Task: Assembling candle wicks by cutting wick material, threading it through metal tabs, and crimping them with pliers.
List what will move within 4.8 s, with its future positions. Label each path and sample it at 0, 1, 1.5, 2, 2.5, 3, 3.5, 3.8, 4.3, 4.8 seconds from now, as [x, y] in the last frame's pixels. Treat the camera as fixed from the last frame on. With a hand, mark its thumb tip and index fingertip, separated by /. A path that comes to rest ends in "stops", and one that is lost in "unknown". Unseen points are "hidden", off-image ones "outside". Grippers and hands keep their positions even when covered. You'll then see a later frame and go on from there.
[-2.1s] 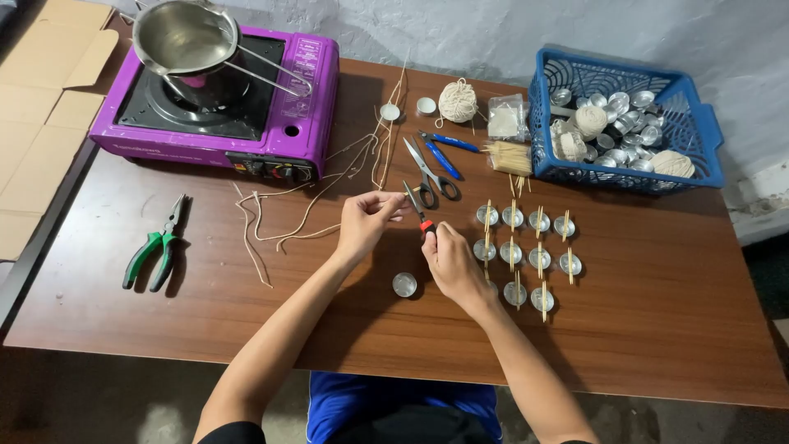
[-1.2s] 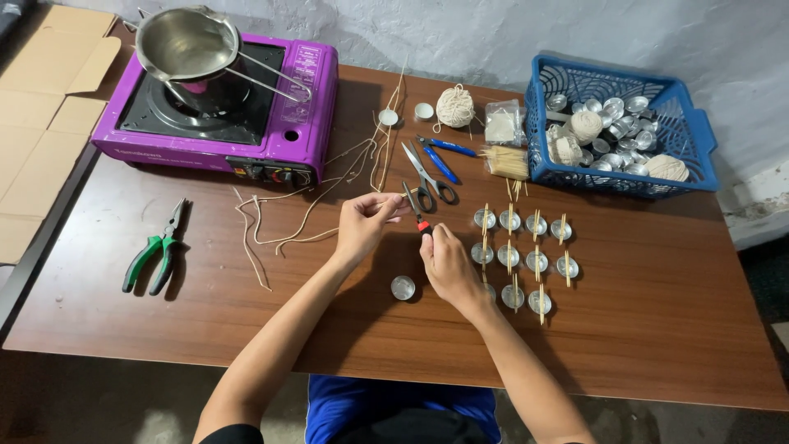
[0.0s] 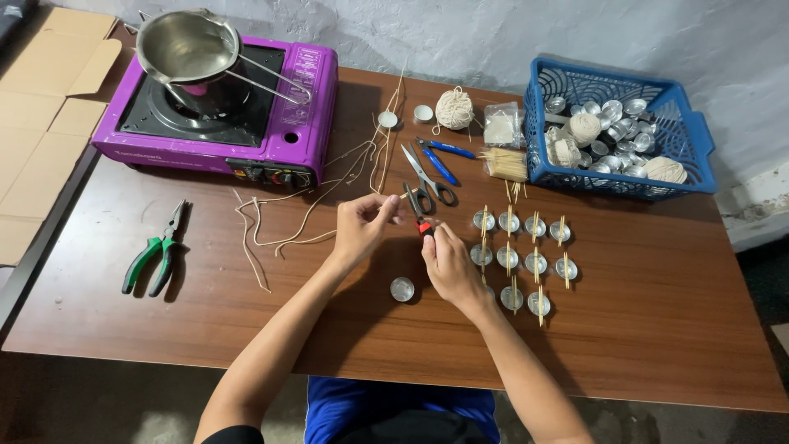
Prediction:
red and black pliers: [423, 226] [418, 229] [406, 245] stops
blue wire cutters: [436, 152] [436, 152] [436, 152] [436, 152] [434, 149] [446, 145] [433, 195] stops
bound pair of toothpicks: [397, 199] [369, 176] [379, 184] [394, 203] [383, 194] [379, 186] [386, 195] [386, 198] [388, 201] [390, 204]
left hand: [400, 197]/[405, 206] [370, 179]/[373, 177] [382, 187]/[381, 179] [398, 206]/[397, 201] [388, 194]/[385, 192] [381, 187]/[358, 172] [387, 197]/[365, 178] [388, 199]/[369, 175] [391, 204]/[376, 171] [391, 207]/[380, 170]
right hand: [426, 239]/[427, 246] [421, 241]/[430, 244] [409, 264]/[416, 249] [409, 213]/[410, 201] [433, 166]/[447, 143] [442, 155]/[446, 143] [432, 208]/[429, 191] stops

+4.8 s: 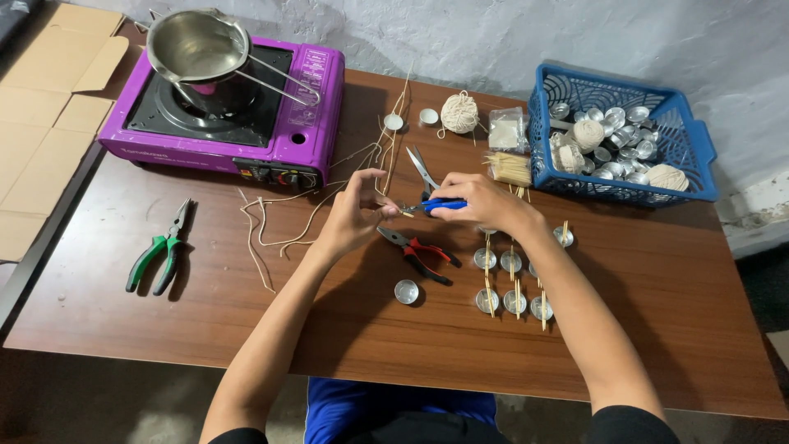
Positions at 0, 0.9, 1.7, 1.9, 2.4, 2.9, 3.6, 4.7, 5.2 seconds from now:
blue wire cutters: [439, 205] [440, 211] [437, 207] [438, 206] [436, 210] [438, 211] [446, 165] stops
bound pair of toothpicks: [394, 208] [395, 216] [393, 201] [393, 197] [394, 203] [391, 200] [369, 193] [428, 224] [429, 232]
left hand: [395, 211]/[385, 174] [396, 218]/[390, 176] [395, 204]/[385, 171] [401, 204]/[389, 178] [401, 209]/[388, 183] [399, 209]/[388, 179] [379, 196]/[364, 170] [374, 193]/[376, 188] [386, 182]/[383, 175]
right hand: [435, 216]/[430, 201] [430, 215]/[427, 212] [429, 211]/[426, 208] [431, 212]/[430, 209] [432, 220]/[433, 216] [433, 215]/[435, 220] [436, 170]/[455, 167] [442, 227]/[441, 222] [418, 207]/[433, 196]

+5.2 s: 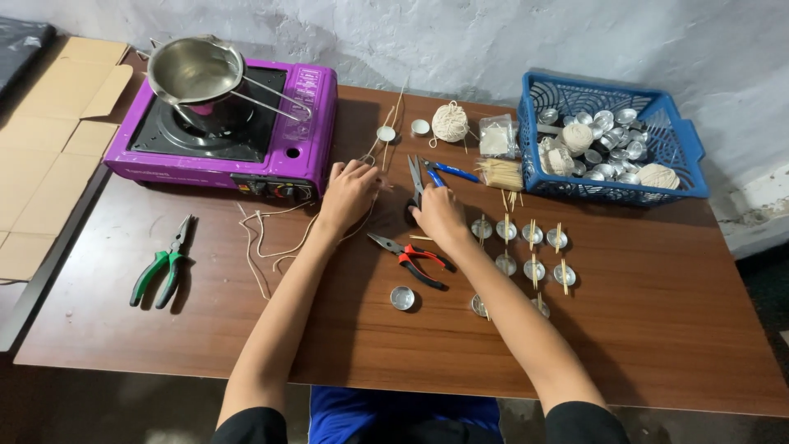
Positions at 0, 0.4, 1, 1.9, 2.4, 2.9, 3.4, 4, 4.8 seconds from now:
black-handled scissors: [418, 189] [426, 191] [425, 205] [413, 212] [425, 202] [426, 203] [419, 205] [413, 191] [417, 189]
bound pair of toothpicks: [423, 238] [423, 238] [423, 238] [423, 238] [423, 238] [423, 238] [423, 238] [423, 238] [434, 205]
short piece of wick: hidden [387, 176] [392, 175] [395, 190] [387, 184] [381, 185] [379, 184] [387, 184] [417, 193]
left hand: [380, 190]/[376, 183] [386, 179]/[386, 172] [393, 178]/[381, 169] [401, 192]/[384, 183] [390, 189]/[383, 175] [394, 187]/[392, 175] [395, 180]/[393, 180] [382, 175]/[383, 170] [421, 194]/[418, 188]
right hand: [413, 213]/[428, 203] [424, 204]/[432, 197] [423, 211]/[419, 221] [406, 227]/[411, 234] [425, 225]/[428, 216] [443, 228]/[442, 207] [435, 232]/[432, 214] [431, 205]/[428, 200] [442, 219]/[442, 211]

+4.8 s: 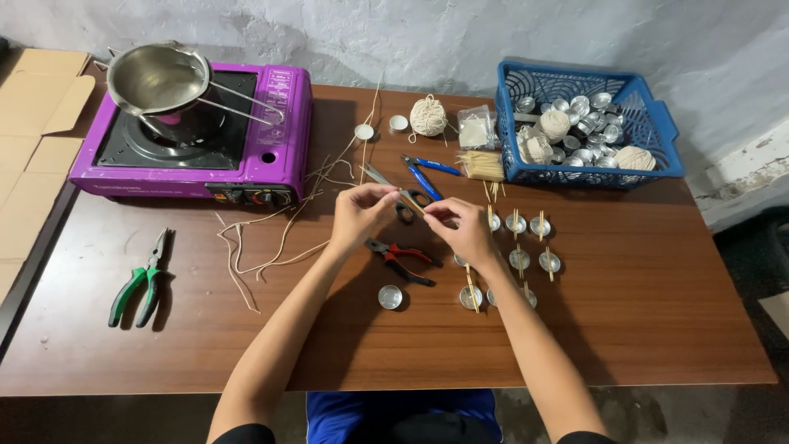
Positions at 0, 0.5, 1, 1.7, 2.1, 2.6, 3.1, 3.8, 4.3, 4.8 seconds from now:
bound pair of toothpicks: [415, 205] [417, 208] [418, 210] [417, 216] [417, 215] [418, 216] [418, 228] stops
short piece of wick: [398, 194] [405, 202] [406, 205] [403, 211] [407, 210] hidden hidden hidden hidden hidden
left hand: [401, 195]/[398, 188] [413, 202]/[407, 192] [413, 204]/[406, 195] [406, 216]/[409, 209] [417, 220]/[413, 205] [417, 214]/[418, 209] [420, 222]/[421, 213] [420, 218]/[418, 213] [421, 218]/[419, 210] [422, 225]/[415, 217]

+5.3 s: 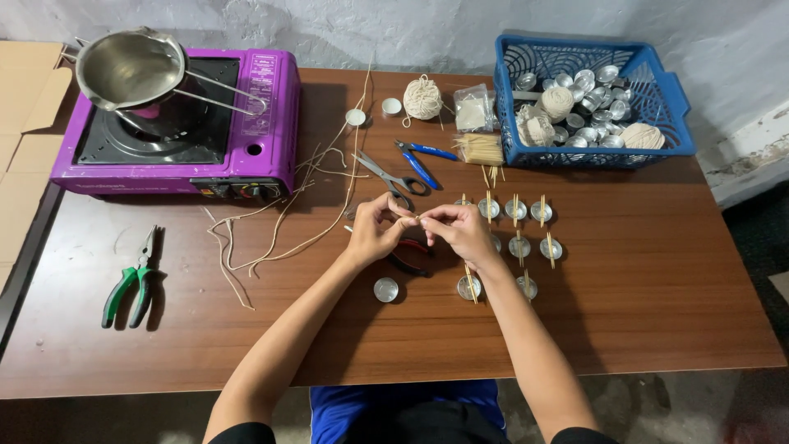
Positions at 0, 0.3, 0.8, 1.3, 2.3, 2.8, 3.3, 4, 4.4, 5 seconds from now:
bound pair of toothpicks: [417, 218] [418, 219] [414, 223] [391, 274] [386, 294] stops
left hand: [418, 219]/[407, 215] [418, 219]/[408, 215] [415, 224]/[408, 213] [390, 263]/[393, 258] [385, 282]/[385, 257] [386, 280]/[388, 255] [388, 279]/[388, 255] [385, 281]/[386, 257] [384, 281]/[385, 256] [374, 311]/[375, 272]
right hand: [421, 222]/[418, 218] [422, 222]/[419, 218] [414, 230]/[415, 221] [401, 290]/[406, 274] [388, 314]/[402, 296] [388, 313]/[401, 292] [388, 314]/[402, 290] [385, 316]/[403, 286] [385, 316]/[402, 281] [397, 311]/[395, 283]

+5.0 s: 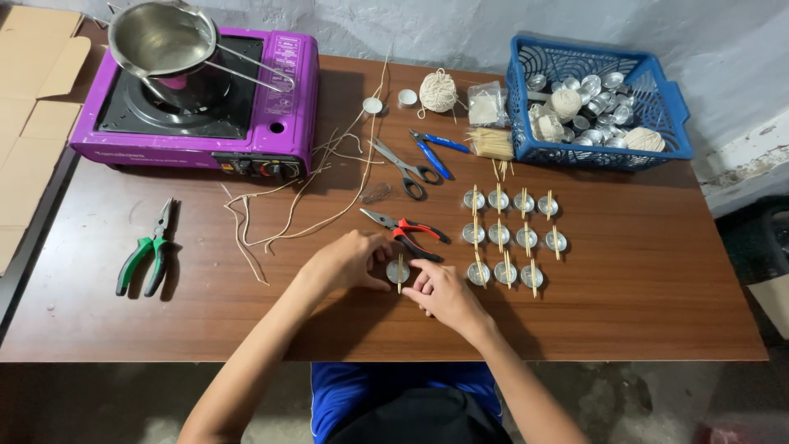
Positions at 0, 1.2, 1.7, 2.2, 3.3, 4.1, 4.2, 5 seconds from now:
red and black pliers: [403, 229] [403, 229] [403, 229] [403, 229] [403, 229] [403, 229] [403, 229] [410, 208]
bound pair of toothpicks: [399, 273] [461, 257] [562, 258] [572, 272] [573, 263] stops
aluminium tealight cup: [398, 273] [460, 257] [562, 256] [571, 270] [572, 263] stops
aluminium tealight cup: hidden hidden hidden hidden hidden [561, 105] [484, 195] [418, 264]
left hand: [386, 292]/[388, 255] [450, 270]/[446, 247] [496, 253]/[492, 229] [437, 216]/[434, 207] [443, 216]/[437, 214] [429, 197]/[422, 196] [411, 180]/[409, 182] [387, 184]/[383, 167]
right hand: [409, 293]/[407, 266] [467, 275]/[464, 247] [563, 276]/[564, 249] [574, 289]/[571, 267] [602, 106]/[600, 86] [541, 128]/[553, 112] [478, 207]/[484, 184] [421, 231]/[421, 200]

